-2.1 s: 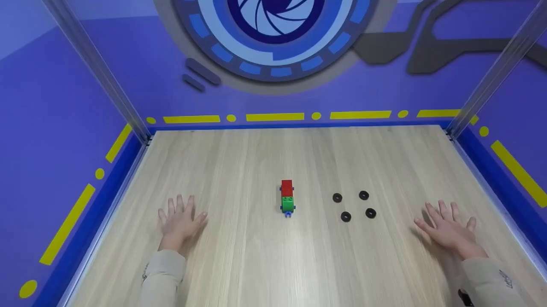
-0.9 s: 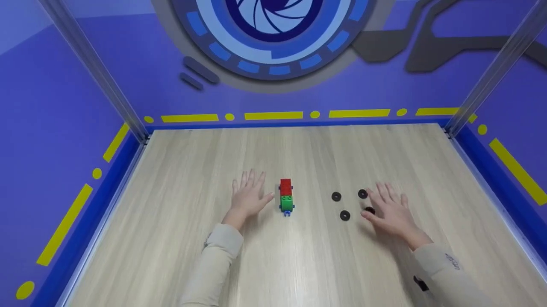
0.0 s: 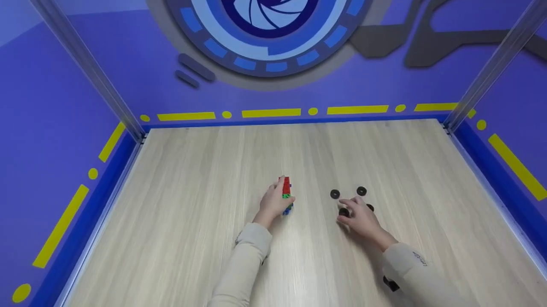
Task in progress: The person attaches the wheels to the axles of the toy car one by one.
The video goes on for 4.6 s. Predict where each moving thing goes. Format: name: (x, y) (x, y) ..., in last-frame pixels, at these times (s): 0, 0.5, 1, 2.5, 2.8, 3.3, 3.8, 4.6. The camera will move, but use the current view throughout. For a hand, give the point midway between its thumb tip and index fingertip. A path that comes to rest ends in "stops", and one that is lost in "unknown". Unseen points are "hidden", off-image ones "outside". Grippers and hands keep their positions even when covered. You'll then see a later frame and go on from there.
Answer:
red, green and blue toy car: (286, 193) (285, 191) (285, 191) (297, 202) (300, 207) (303, 212) (305, 215) (305, 217)
black toy wheel: (344, 212) (343, 212) (343, 213) (340, 211) (336, 213) (326, 223) (320, 228) (318, 233)
left hand: (292, 189) (294, 192) (292, 192) (303, 202) (306, 205) (306, 207) stops
right hand: (341, 212) (341, 215) (343, 215) (341, 215) (335, 217) (326, 227) (319, 233) (317, 236)

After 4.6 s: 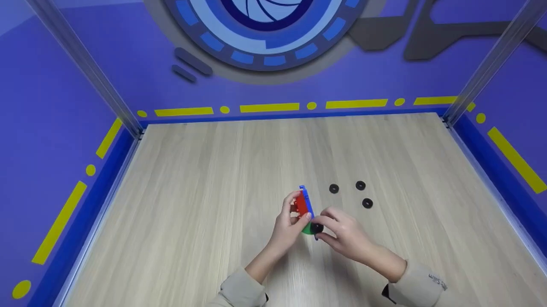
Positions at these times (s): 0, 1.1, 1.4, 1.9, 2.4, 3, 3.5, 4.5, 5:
red, green and blue toy car: (303, 211) (301, 215) (301, 215) (300, 215) (299, 214) (294, 212) (293, 209) (294, 216) (292, 215)
left hand: (308, 205) (305, 208) (305, 206) (304, 207) (302, 205) (297, 205) stops
right hand: (316, 230) (316, 236) (316, 235) (316, 236) (314, 234) (310, 232) (308, 227) (327, 223) (357, 202)

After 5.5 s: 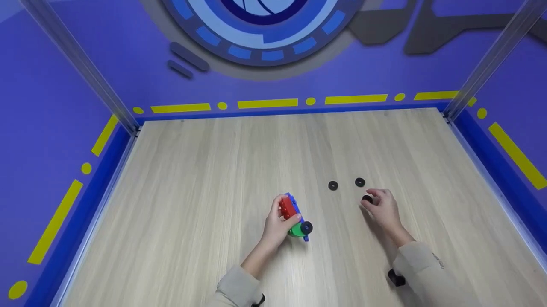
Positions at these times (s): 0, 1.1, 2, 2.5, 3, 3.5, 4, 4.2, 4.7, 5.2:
red, green and blue toy car: (292, 216) (295, 217) (297, 216) (298, 217) (301, 217) (304, 218) (306, 219) stops
black toy wheel: (307, 228) (308, 229) (310, 229) (311, 230) (314, 231) (316, 232) (318, 234) stops
black toy wheel: (367, 200) (368, 199) (358, 194) (350, 195) (332, 197) (319, 203) (315, 205) stops
left hand: (295, 207) (299, 206) (300, 206) (303, 207) (307, 207) (310, 208) (312, 208) stops
right hand: (367, 199) (369, 201) (358, 197) (350, 198) (332, 200) (318, 206) (315, 207) stops

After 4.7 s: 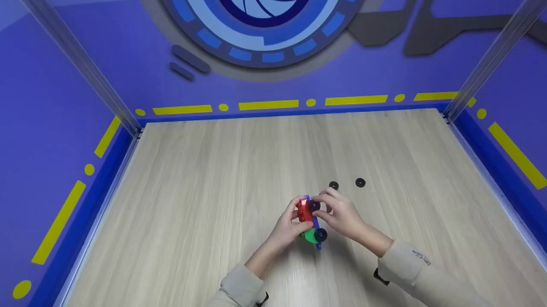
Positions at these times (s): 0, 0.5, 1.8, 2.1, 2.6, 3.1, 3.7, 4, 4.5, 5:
black toy wheel: (320, 235) (320, 235) (316, 238) (315, 237) (315, 238) (315, 239) (316, 239) (315, 239) (313, 238) (309, 238)

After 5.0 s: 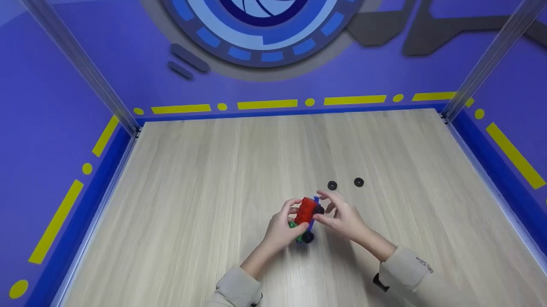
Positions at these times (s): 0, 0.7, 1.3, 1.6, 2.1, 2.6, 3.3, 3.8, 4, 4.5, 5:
black toy wheel: (319, 211) (320, 223) (319, 227) hidden hidden hidden hidden hidden hidden hidden hidden
right hand: (318, 207) (317, 215) (319, 220) (322, 220) (325, 222) (327, 222) (329, 223) (327, 225) (328, 225) (325, 227) (323, 228)

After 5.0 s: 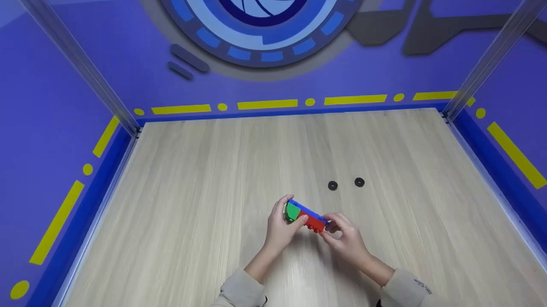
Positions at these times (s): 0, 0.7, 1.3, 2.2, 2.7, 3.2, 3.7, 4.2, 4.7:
red, green and blue toy car: (307, 217) (291, 214) stops
black toy wheel: (333, 185) (333, 185) (333, 185) (333, 185) (334, 187) (336, 190) (335, 199) (323, 208) (316, 213)
left hand: (303, 207) (288, 205) (285, 205) (291, 207) (291, 206) (285, 205) stops
right hand: (323, 228) (331, 209) (339, 189) (334, 188) (336, 190) (337, 194) (336, 203) (324, 214) (317, 218)

